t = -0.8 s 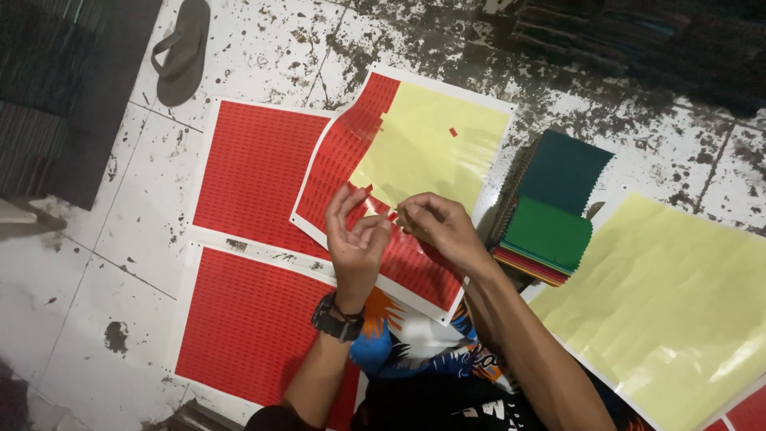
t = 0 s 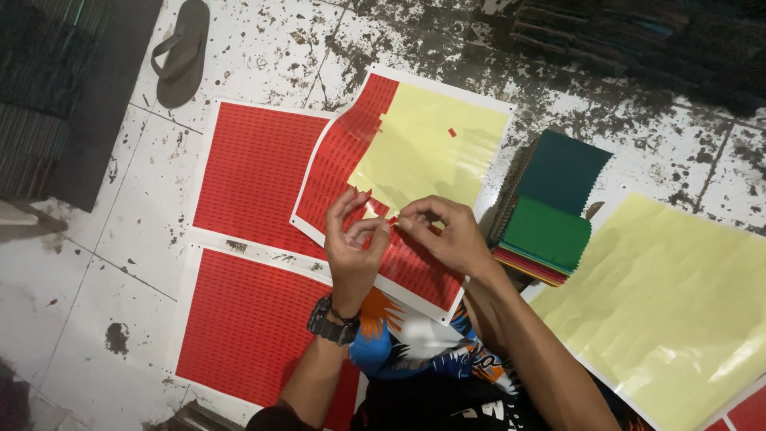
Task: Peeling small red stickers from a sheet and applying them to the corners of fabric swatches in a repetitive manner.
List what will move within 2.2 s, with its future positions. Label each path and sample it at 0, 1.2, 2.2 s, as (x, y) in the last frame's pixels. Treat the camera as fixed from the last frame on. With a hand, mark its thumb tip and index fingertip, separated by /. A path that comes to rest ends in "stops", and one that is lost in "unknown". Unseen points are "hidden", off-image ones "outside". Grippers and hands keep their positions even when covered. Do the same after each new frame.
small red sticker: (369, 193) hidden (384, 184)
left hand: (384, 228)/(349, 192) (399, 223)/(394, 215) (408, 228)/(360, 184)
right hand: (400, 225)/(400, 213) (411, 227)/(409, 221) (414, 221)/(411, 226)

